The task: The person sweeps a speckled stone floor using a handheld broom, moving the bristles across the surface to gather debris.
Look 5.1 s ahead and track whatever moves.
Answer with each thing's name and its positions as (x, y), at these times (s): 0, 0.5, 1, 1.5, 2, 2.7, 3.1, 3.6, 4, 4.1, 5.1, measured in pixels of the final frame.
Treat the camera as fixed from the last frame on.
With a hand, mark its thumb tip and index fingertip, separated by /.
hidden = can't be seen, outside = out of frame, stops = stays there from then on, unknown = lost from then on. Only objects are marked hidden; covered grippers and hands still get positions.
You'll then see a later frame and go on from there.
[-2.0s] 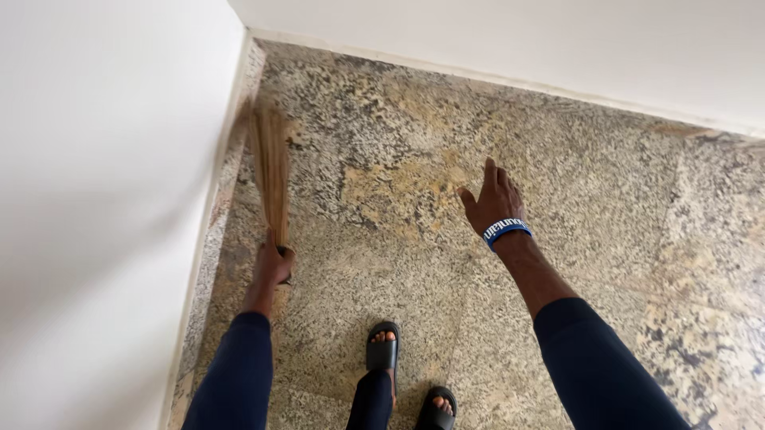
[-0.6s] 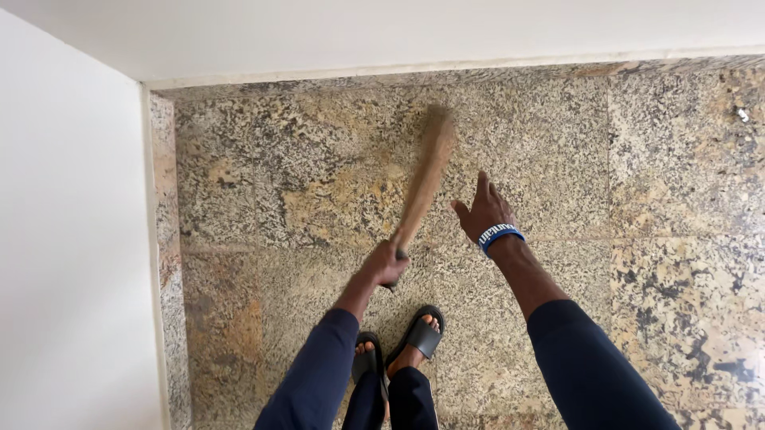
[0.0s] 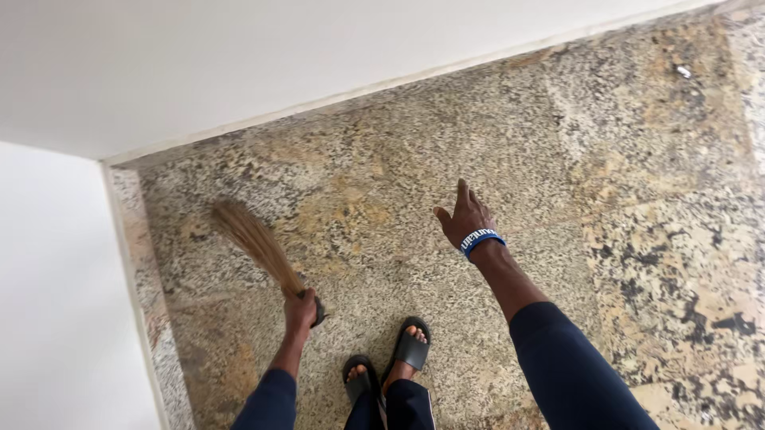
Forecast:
brown straw hand broom: (270, 257) (465, 179) (367, 205) (419, 196) (392, 236) (488, 213) (427, 245) (403, 215) (435, 255) (498, 271) (527, 330)
left hand: (311, 289)/(283, 286) (458, 260)/(440, 230) (378, 221)/(377, 199) (474, 116)/(480, 89) (505, 126)/(510, 103) (539, 147)/(544, 126) (529, 143)/(540, 125) (536, 138)/(553, 122) (546, 156)/(562, 143) (540, 175)/(552, 164) (554, 267)/(565, 259)
right hand: (436, 209)/(465, 177) (466, 226)/(492, 211) (374, 289)/(387, 262) (439, 248)/(441, 242) (411, 310)/(418, 289) (481, 288)/(486, 282) (446, 302)/(447, 291) (398, 274)/(394, 282) (435, 317)/(435, 319) (475, 326)/(480, 327) (460, 359)/(473, 371)

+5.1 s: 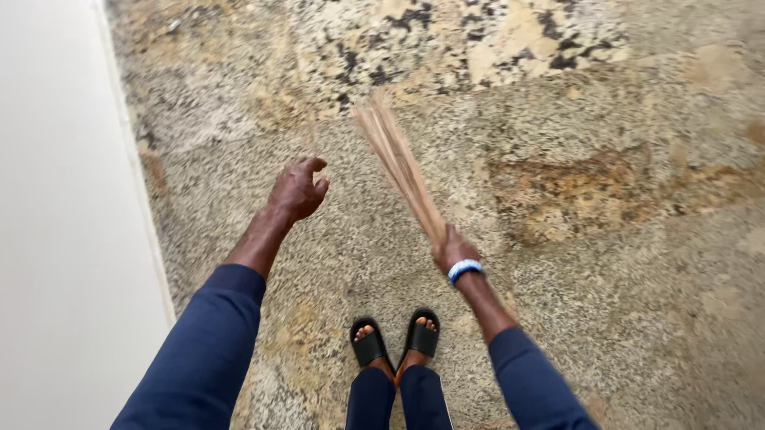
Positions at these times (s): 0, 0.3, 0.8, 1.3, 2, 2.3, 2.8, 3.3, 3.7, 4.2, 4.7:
brown straw hand broom: (409, 179) (496, 253) (411, 270) (515, 287) (408, 249) (571, 360) (468, 235) (566, 361) (496, 223) (546, 342) (530, 239)
left hand: (327, 179)/(323, 164) (366, 172)/(364, 156) (409, 187)/(408, 170) (457, 178)/(458, 159) (494, 172)/(498, 153) (546, 175)/(552, 156) (562, 185)/(575, 175) (580, 159)/(596, 145) (567, 157)/(583, 143) (654, 168)/(676, 156) (641, 187)/(657, 182)
right hand: (435, 244)/(448, 230) (472, 314)/(488, 311) (373, 339)/(389, 327) (469, 354)/(501, 345) (400, 314)/(424, 284) (505, 370)/(536, 386) (426, 296)/(440, 290) (497, 354)/(521, 380) (450, 270)/(454, 273) (481, 331)/(494, 355) (479, 273)/(488, 276)

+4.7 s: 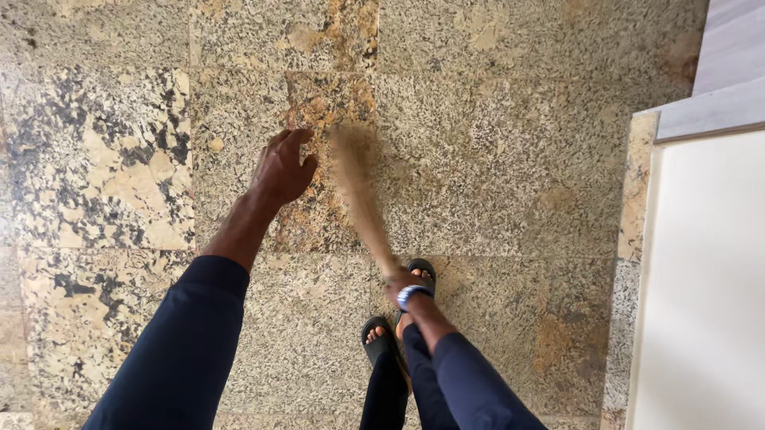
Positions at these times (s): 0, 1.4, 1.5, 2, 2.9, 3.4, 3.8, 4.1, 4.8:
brown straw hand broom: (368, 215) (407, 181) (488, 206) (406, 149) (457, 113) (363, 108) (521, 133) (318, 117) (556, 122)
left hand: (309, 156)/(310, 134) (371, 73)/(374, 44) (379, 69)/(379, 40) (374, 56)/(376, 28) (351, 28)/outside outside outside outside outside
right hand: (385, 286)/(394, 269) (404, 268)/(424, 250) (438, 266)/(468, 262) (407, 224)/(420, 206) (430, 188)/(438, 191) (393, 194)/(417, 163) (471, 167)/(476, 184) (362, 178)/(364, 144) (506, 146)/(516, 151)

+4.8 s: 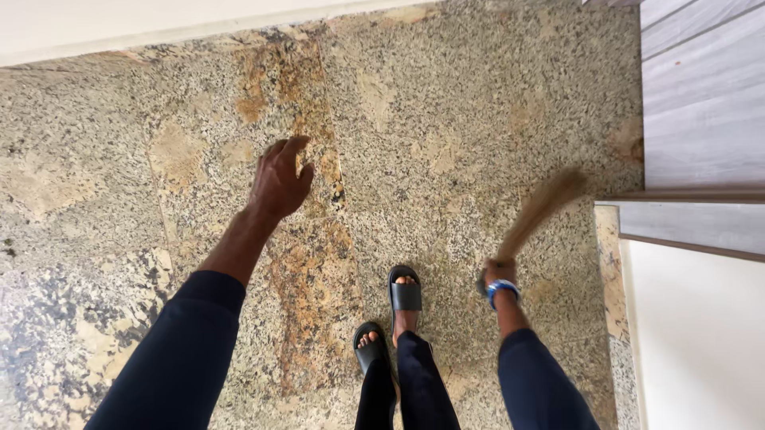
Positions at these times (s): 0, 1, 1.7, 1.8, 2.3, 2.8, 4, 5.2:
brown straw hand broom: (526, 225) (543, 187) (421, 144) (482, 128) (312, 150) (393, 157) (314, 173) (146, 198)
left hand: (310, 162)/(308, 138) (313, 132)/(308, 105) (295, 104)/(288, 73) (287, 110)/(277, 83) (258, 157)/(245, 135) (202, 169)/(187, 147) (143, 218)/(125, 204) (108, 235)/(93, 220)
right hand: (483, 252)/(494, 253) (497, 219)/(507, 226) (435, 229)/(449, 202) (466, 208)/(489, 190) (348, 215)/(349, 195) (400, 243)/(421, 217) (324, 243)/(339, 245) (220, 222)/(207, 187)

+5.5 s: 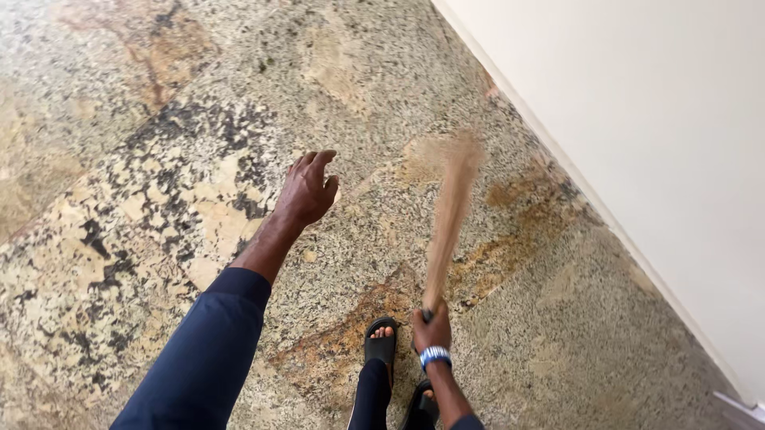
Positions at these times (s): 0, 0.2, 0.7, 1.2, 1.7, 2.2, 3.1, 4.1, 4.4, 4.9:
brown straw hand broom: (447, 227) (450, 280) (335, 230) (362, 204) (433, 209) (322, 265) (322, 125) (299, 267) (351, 351) (264, 221)
left hand: (333, 178)/(331, 153) (304, 185)/(301, 161) (274, 195)/(265, 171) (275, 207)/(270, 186) (261, 203)/(244, 183) (255, 220)/(235, 201) (238, 249)/(216, 236) (188, 317)/(160, 310) (189, 331)/(157, 325) (172, 358)/(139, 357)
right hand: (418, 310)/(436, 297) (401, 326)/(418, 320) (349, 314)/(371, 286) (359, 277)/(374, 269) (410, 289)/(426, 271) (389, 334)/(389, 289) (398, 177)/(396, 157) (371, 290)/(370, 270) (396, 319)/(382, 316) (338, 267)/(330, 236)

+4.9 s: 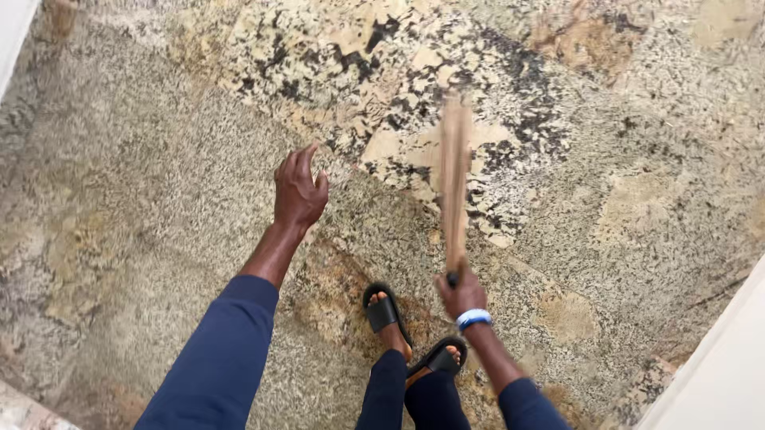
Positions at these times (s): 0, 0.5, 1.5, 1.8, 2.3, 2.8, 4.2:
brown straw hand broom: (454, 191) (363, 235) (381, 160) (416, 113) (315, 228) (359, 124) (338, 102)
left hand: (322, 174)/(314, 144) (275, 153)/(245, 120) (216, 137)/(171, 111) (218, 136)/(172, 112) (193, 136)/(149, 112) (210, 118)/(166, 96) (193, 98)/(144, 74)
right hand: (438, 278)/(462, 258) (422, 276)/(423, 264) (434, 214)/(436, 203) (423, 198)/(433, 190) (382, 256)/(370, 239) (388, 212)/(396, 179) (388, 153)/(398, 144)

